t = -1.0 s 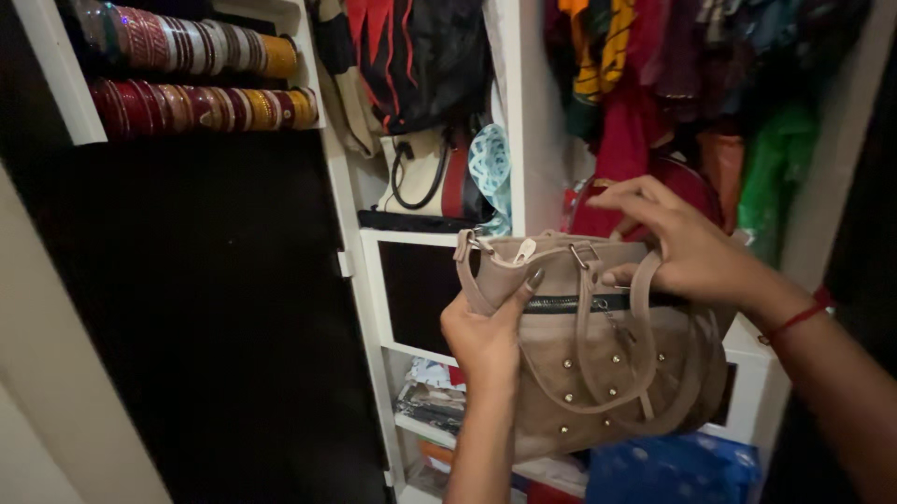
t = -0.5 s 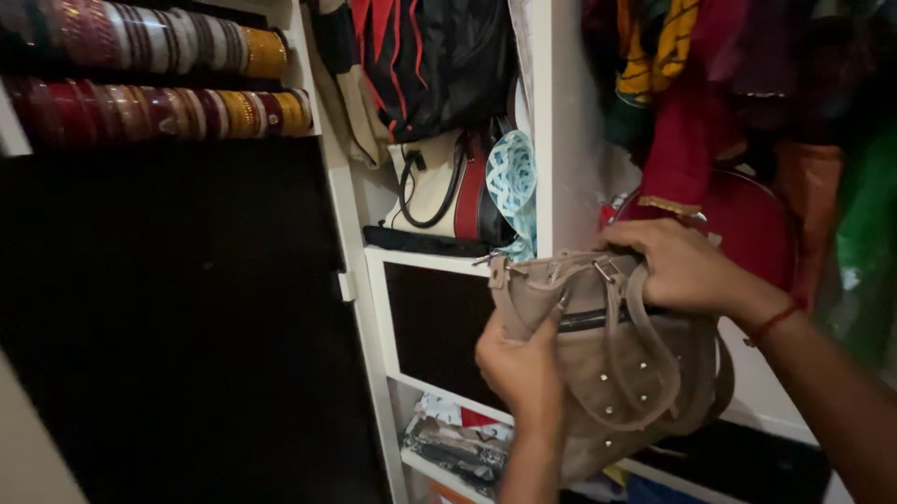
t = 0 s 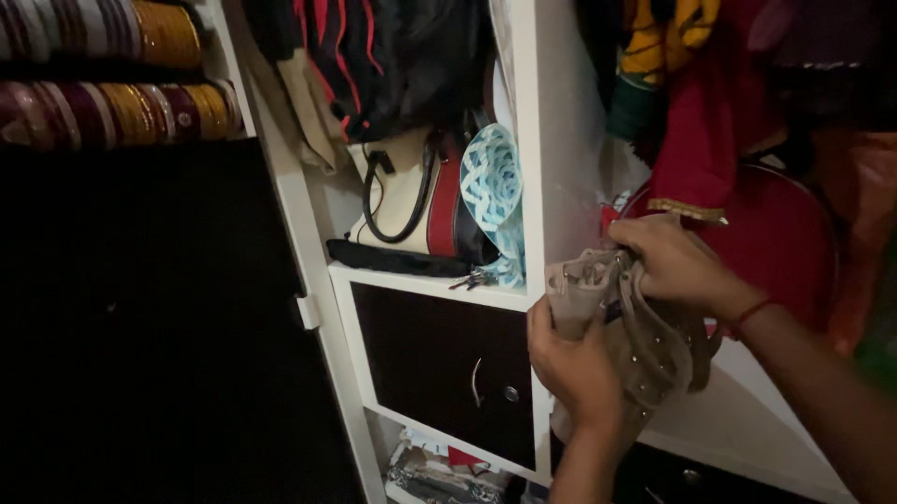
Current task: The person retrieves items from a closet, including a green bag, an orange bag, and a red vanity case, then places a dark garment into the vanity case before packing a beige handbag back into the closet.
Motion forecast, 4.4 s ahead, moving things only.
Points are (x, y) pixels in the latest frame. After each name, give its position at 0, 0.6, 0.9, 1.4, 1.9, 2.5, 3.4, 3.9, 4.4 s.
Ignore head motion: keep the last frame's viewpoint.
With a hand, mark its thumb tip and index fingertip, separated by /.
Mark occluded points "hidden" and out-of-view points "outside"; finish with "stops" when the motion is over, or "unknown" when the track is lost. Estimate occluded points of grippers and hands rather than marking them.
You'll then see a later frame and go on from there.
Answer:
beige studded handbag: (634, 333) (604, 324) (602, 311) (595, 304) (598, 299) (594, 296) (600, 302) (590, 295) (600, 290)
left hand: (601, 312)/(560, 293) (604, 318)/(548, 306) (629, 367)/(558, 332) (613, 362)/(564, 339) (623, 353)/(549, 319) (584, 335)/(547, 323) (593, 327)/(583, 327) (587, 329)/(571, 324) (625, 329)/(561, 316)
right hand: (618, 270)/(623, 250) (598, 276)/(572, 254) (596, 257)/(578, 246) (598, 252)/(590, 229) (633, 248)/(633, 240) (641, 297)/(679, 289) (632, 336)/(629, 339) (627, 335)/(632, 338) (629, 322)/(617, 327)

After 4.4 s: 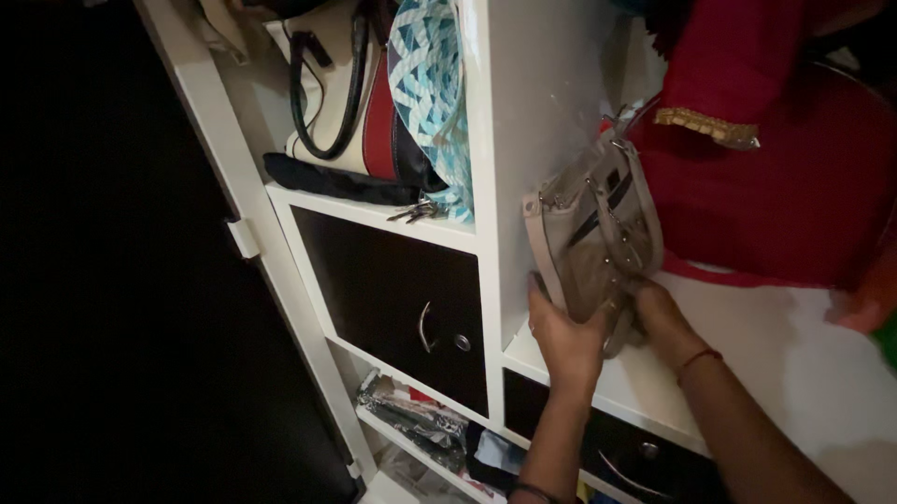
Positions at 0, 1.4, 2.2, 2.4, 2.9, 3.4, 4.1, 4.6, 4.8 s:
beige studded handbag: (596, 241) (602, 333) stops
left hand: (612, 305)/(536, 273) outside/(462, 497) unknown
right hand: (626, 280)/(611, 282) outside unknown

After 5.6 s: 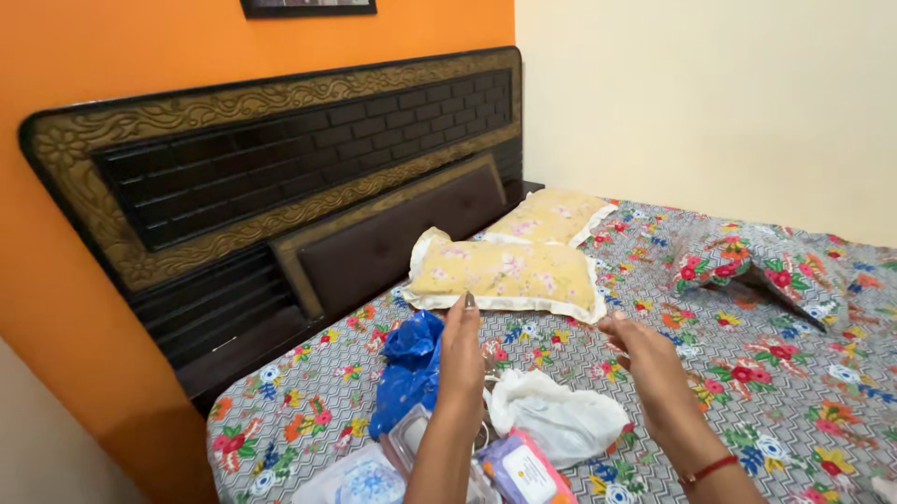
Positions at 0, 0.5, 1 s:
left hand: (471, 311)/(471, 297) (442, 297)/(445, 294) (460, 308)/(462, 308)
right hand: (624, 319)/(600, 327) (535, 295)/(532, 304) (515, 309)/(519, 326)

